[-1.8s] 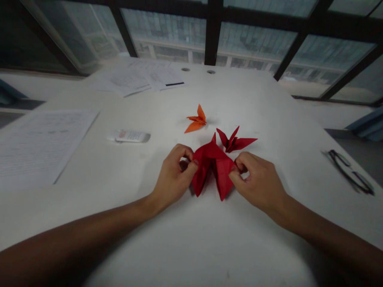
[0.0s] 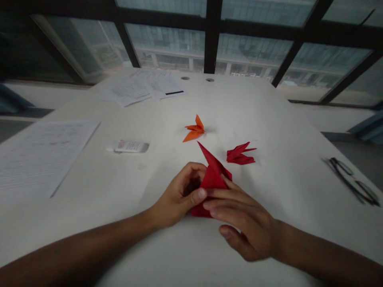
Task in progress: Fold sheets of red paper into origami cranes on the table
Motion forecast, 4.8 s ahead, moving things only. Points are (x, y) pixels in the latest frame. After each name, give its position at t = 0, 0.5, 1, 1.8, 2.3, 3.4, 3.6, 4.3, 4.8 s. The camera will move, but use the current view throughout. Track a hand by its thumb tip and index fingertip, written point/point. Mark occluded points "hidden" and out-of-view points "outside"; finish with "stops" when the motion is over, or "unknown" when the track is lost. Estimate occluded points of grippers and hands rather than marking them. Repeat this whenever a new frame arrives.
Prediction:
red origami paper sheet: (212, 180) (211, 188) (211, 187) (215, 187) (215, 188) (216, 189) (217, 189) (216, 197) (213, 204)
left hand: (209, 192)/(210, 174) (207, 179)/(208, 166) (217, 198)/(212, 167) (206, 190)/(211, 174) (208, 191)/(216, 174) (200, 185)/(217, 171) (203, 191)/(218, 179) (211, 191)/(206, 187) (203, 190)/(204, 188)
right hand: (222, 233)/(208, 217) (223, 191)/(223, 179) (222, 193)/(220, 174) (217, 194)/(220, 170) (220, 193)/(220, 170) (235, 175)/(234, 177) (233, 176)/(233, 178) (231, 192)/(230, 197) (229, 197)/(228, 202)

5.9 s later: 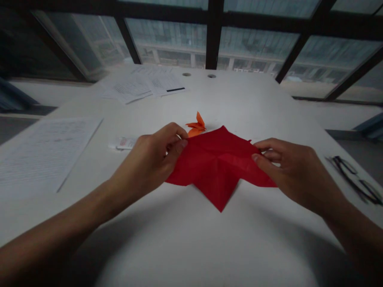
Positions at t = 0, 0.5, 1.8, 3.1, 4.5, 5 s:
red origami paper sheet: (219, 162) (202, 194) (207, 179) (209, 163) (211, 166) (216, 165)
left hand: (185, 144)/(186, 143) (190, 158)/(193, 152) (185, 168)/(196, 167) (186, 165)/(199, 151) (194, 177)/(195, 178) (201, 210)/(217, 184)
right hand: (256, 158)/(249, 154) (239, 183)/(229, 164) (236, 185)/(220, 176) (228, 182)/(218, 178) (243, 166)/(230, 163) (230, 188)/(233, 160)

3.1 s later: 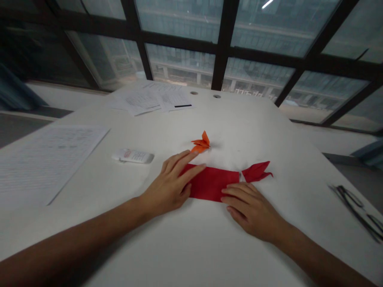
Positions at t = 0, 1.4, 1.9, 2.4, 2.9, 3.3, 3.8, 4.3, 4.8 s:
red origami paper sheet: (212, 183) (215, 187) (221, 186) (216, 186) (205, 195) (208, 196) (213, 192) (215, 191) (219, 195)
left hand: (189, 184)/(204, 170) (197, 198)/(197, 198) (202, 239)/(221, 209) (203, 243)/(222, 210) (193, 184)/(197, 179) (202, 204)/(209, 185) (196, 179)/(200, 168) (196, 204)/(215, 186) (193, 227)/(223, 203)
right hand: (231, 206)/(221, 201) (247, 189)/(235, 185) (234, 214)/(239, 184) (234, 206)/(241, 175) (225, 224)/(215, 216) (225, 223)/(214, 216) (227, 214)/(220, 201) (227, 210)/(227, 193) (226, 213)/(231, 188)

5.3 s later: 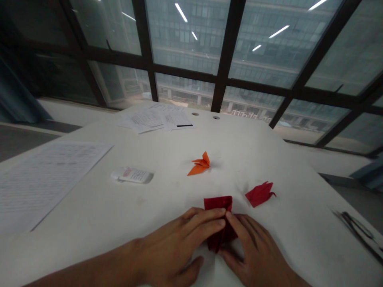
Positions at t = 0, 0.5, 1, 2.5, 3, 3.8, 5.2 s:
red origami paper sheet: (220, 222) (219, 217) (217, 216) (219, 201) (215, 199) (214, 219) (221, 213)
left hand: (190, 261)/(225, 225) (191, 252)/(221, 218) (207, 237)/(215, 201) (187, 214)/(203, 212) (192, 219)/(213, 213) (212, 261)/(229, 244) (195, 209)/(204, 207)
right hand: (227, 244)/(226, 215) (239, 232)/(228, 215) (226, 238)/(223, 215) (246, 205)/(248, 186) (244, 213)/(235, 204) (235, 226)/(235, 214) (245, 222)/(236, 200)

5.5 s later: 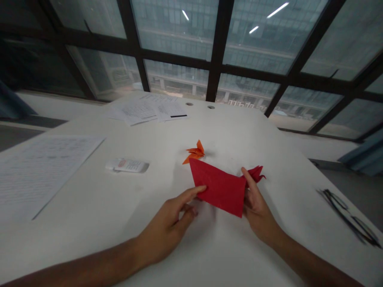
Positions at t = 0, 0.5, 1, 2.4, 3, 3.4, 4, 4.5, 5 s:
red origami paper sheet: (218, 188) (212, 199) (210, 202) (219, 195) (226, 185) (223, 190) (221, 200) (230, 204) (223, 210)
left hand: (194, 208)/(207, 188) (195, 219)/(209, 201) (202, 223)/(211, 206) (202, 201)/(207, 198) (228, 194)/(225, 187) (227, 199)/(220, 194) (217, 201)/(221, 199) (230, 212)/(224, 190) (221, 197)/(220, 181)
right hand: (236, 197)/(243, 170) (228, 215)/(216, 209) (226, 210)/(223, 201) (220, 208)/(217, 210) (227, 210)/(224, 184) (222, 220)/(220, 188) (225, 217)/(226, 194) (233, 202)/(234, 203) (231, 202)/(233, 206)

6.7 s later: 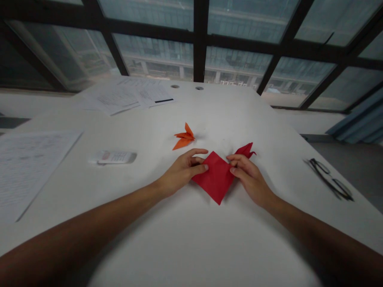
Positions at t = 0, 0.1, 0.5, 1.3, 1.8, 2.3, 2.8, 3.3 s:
red origami paper sheet: (215, 177) (215, 183) (216, 190) (217, 197) (224, 198) (229, 179) (220, 192) (225, 205)
left hand: (211, 168)/(209, 154) (210, 175)/(212, 159) (210, 180)/(215, 167) (217, 176)/(215, 169) (216, 173)/(219, 170) (211, 180)/(217, 165) (213, 179)/(213, 171) (214, 179)/(215, 195)
right hand: (229, 169)/(226, 160) (227, 170)/(222, 162) (227, 179)/(223, 166) (222, 176)/(218, 174) (225, 174)/(223, 176) (229, 167)/(222, 172) (223, 176)/(222, 179) (230, 178)/(232, 186)

